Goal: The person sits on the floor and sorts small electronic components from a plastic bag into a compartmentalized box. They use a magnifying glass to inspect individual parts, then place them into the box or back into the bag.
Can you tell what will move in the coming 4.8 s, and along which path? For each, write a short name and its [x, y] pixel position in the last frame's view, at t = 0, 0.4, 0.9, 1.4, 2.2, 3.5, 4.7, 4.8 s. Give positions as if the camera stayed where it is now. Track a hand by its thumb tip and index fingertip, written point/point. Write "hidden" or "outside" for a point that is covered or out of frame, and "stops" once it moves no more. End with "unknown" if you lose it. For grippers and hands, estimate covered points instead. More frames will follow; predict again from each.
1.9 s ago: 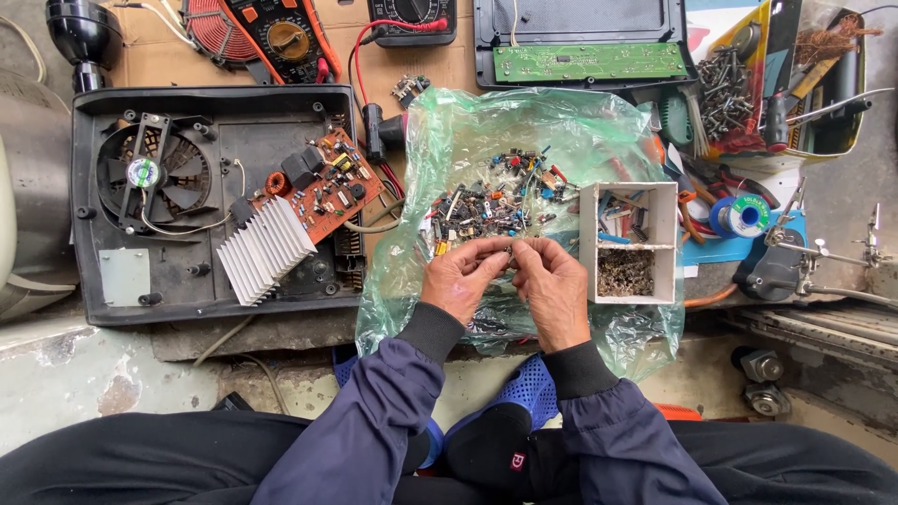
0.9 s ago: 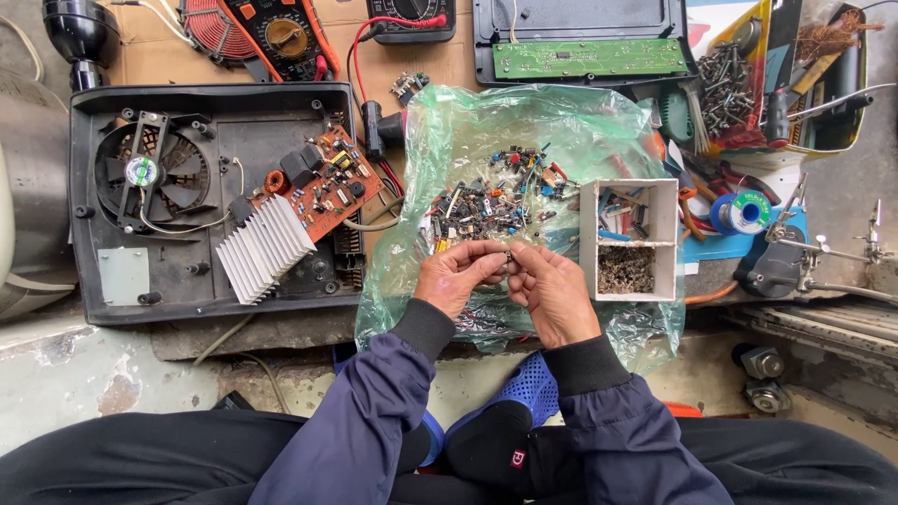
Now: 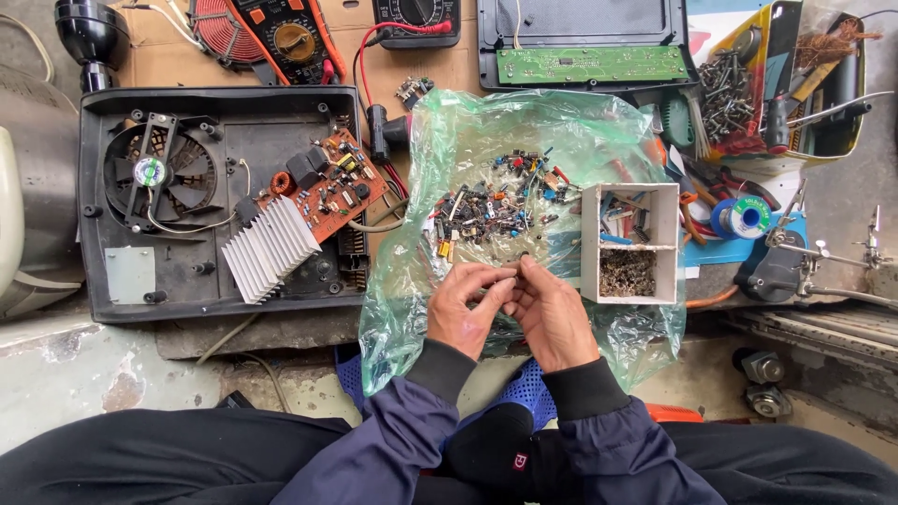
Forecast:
tiny dark electronic component: hidden hidden hidden hidden hidden [500, 350] [468, 346] [469, 344]
left hand: [508, 279]/[509, 270] [493, 259]/[481, 250] [488, 258]/[480, 259] [481, 257]/[489, 242] [504, 253]/[503, 250] [491, 360]/[490, 338] [458, 350]/[458, 344] [458, 352]/[459, 346]
right hand: [527, 261]/[511, 266] [631, 220]/[625, 205] [520, 274]/[522, 267] [516, 268]/[520, 268] [542, 257]/[538, 258] [514, 355]/[505, 347] [479, 357]/[475, 350] [480, 355]/[478, 349]

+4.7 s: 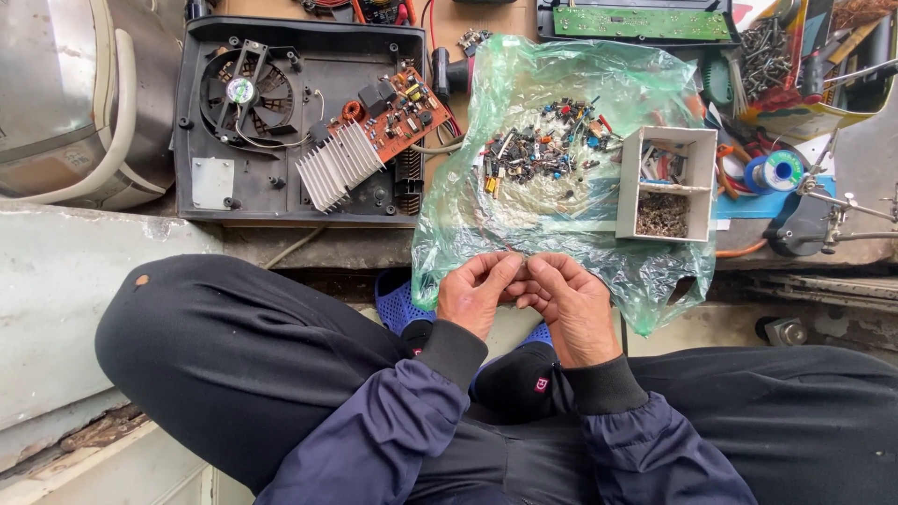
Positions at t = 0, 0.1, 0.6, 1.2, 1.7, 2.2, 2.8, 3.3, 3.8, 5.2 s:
left hand: [516, 260]/[514, 262] [516, 262]/[515, 263] [517, 263]/[519, 262] [517, 265]/[519, 260] [522, 262]/[518, 260] [532, 198]/[531, 198] [500, 180]/[499, 177] [490, 176]/[495, 164] [498, 175]/[508, 158] [645, 181]/[647, 162]
right hand: [536, 264]/[531, 263] [536, 264]/[533, 264] [538, 264]/[533, 263] [537, 263]/[533, 263] [539, 263]/[534, 265] [703, 80]/[703, 55] [594, 58]/[612, 44] [622, 51]/[642, 47] [626, 56]/[645, 49] [699, 62]/[710, 59]

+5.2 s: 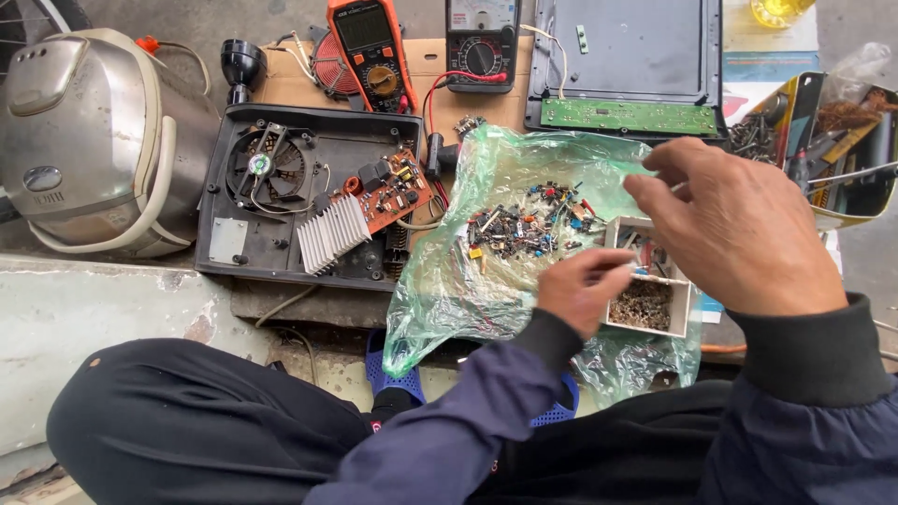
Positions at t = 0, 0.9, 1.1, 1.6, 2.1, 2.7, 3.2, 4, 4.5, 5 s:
left hand: [622, 276]/[627, 257] [489, 243]/[486, 246] [485, 240]/[481, 242] [611, 256]/[606, 247] [496, 240]/[485, 231] [511, 239]/[502, 227] [499, 230]/[492, 229] [513, 235]/[507, 226] [511, 236]/[507, 235] [508, 225]/[516, 220]
right hand: [643, 183]/[664, 176] [648, 214]/[677, 217] [647, 213]/[672, 217] [664, 220]/[691, 212] [652, 219]/[683, 225] [649, 218]/[679, 227] [649, 221]/[676, 222] [649, 227]/[673, 218] [651, 229]/[676, 223] [656, 228]/[683, 223]

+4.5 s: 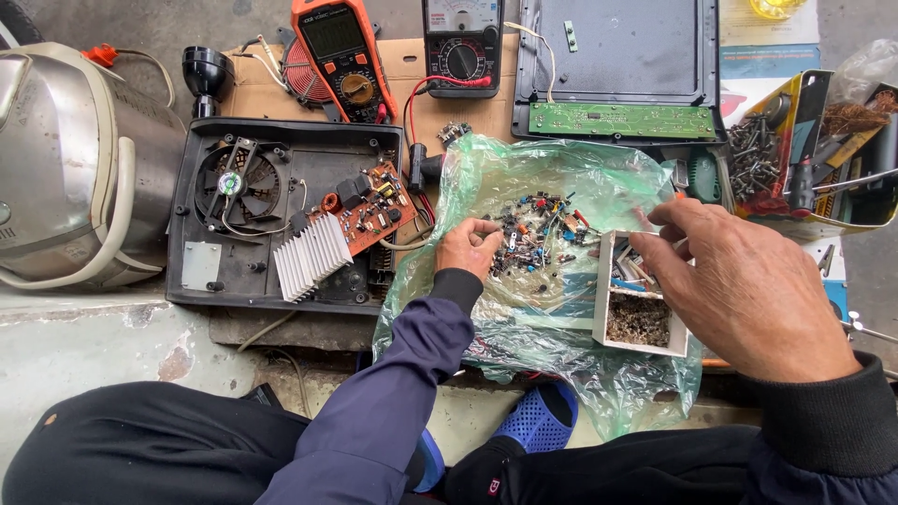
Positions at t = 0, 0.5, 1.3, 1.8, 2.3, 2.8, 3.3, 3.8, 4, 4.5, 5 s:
handful of small gray components: hidden hidden hidden hidden hidden hidden hidden [491, 269] [511, 275] [622, 267] [638, 266]
left hand: [497, 237]/[493, 236] [492, 229]/[501, 223] [549, 276]/[551, 267] [499, 239]/[502, 231] [496, 246]/[496, 239] [500, 241]/[496, 234] [500, 226]/[500, 227] [509, 234]/[516, 227] [529, 242]/[538, 231] [628, 217]/[655, 237] [623, 218]/[666, 228]
right hand: [642, 242]/[669, 233] [648, 242]/[677, 233] [649, 236]/[677, 230] [635, 238]/[665, 227] [637, 243]/[661, 226] [574, 277]/[596, 258] [578, 280]/[589, 262] [609, 261]/[621, 250] [646, 254]/[657, 240] [804, 220]/[807, 211] [778, 223]/[786, 221]

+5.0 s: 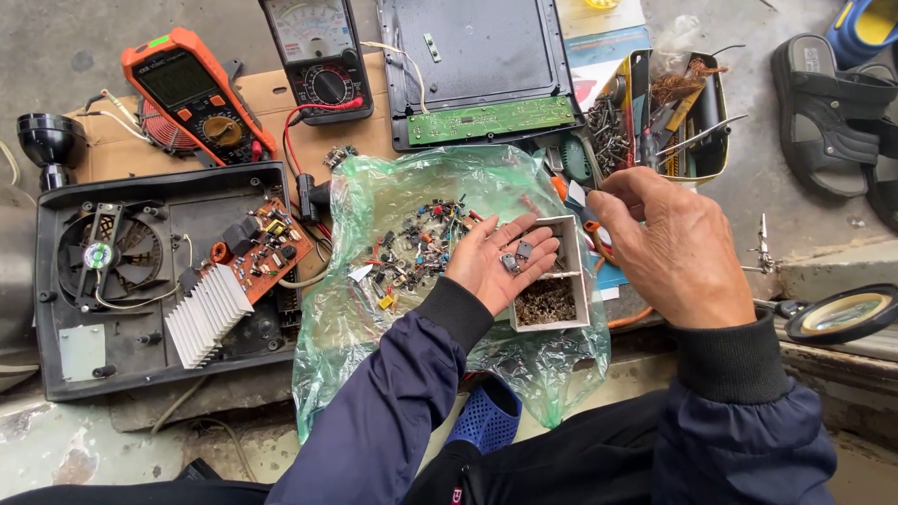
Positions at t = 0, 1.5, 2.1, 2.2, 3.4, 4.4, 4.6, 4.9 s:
thin metal wire: hidden hidden [427, 266] [431, 268] [475, 223] [640, 149] [636, 149] [620, 158]
left hand: [493, 215]/[532, 217] [421, 229]/[422, 230] [423, 236]/[421, 238] [426, 238]/[424, 241] [396, 231]/[414, 228] [523, 243]/[536, 236] stops
right hand: [599, 203]/[608, 198] [553, 214]/[569, 209] [428, 285]/[445, 279] [421, 292]/[437, 289] [498, 253]/[484, 248] [630, 188]/[617, 178] [630, 189]/[616, 180] [619, 196]/[603, 191]

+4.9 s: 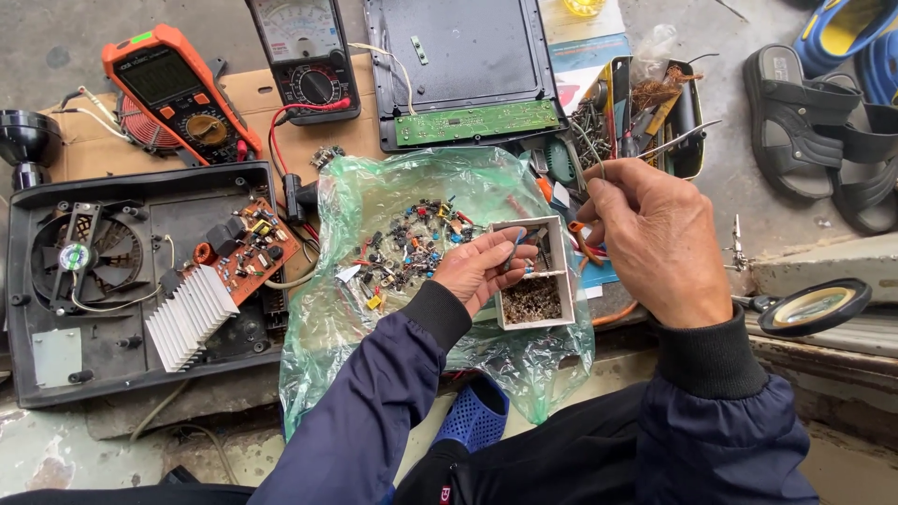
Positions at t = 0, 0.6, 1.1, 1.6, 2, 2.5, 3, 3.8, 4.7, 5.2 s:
thin metal wire: [596, 154] [572, 176] hidden hidden hidden [477, 216] [442, 224] [405, 251] [487, 298] [451, 291]
left hand: [506, 246]/[518, 231] [488, 251]/[494, 231] [466, 252]/[464, 247] [522, 245]/[511, 240] [410, 247]/[414, 238] [470, 219]/[477, 199] [428, 214]/[428, 208] [391, 248]/[395, 246] [475, 291]/[472, 282] [425, 271]/[430, 267]
right hand: [595, 190]/[581, 186] [575, 210]/[573, 197] [529, 246]/[526, 241] [533, 243]/[527, 237] [538, 242]/[541, 255] [494, 242]/[485, 257] [505, 216]/[502, 259] [431, 253]/[426, 279] [506, 320]/[483, 303] [470, 316]/[467, 313]

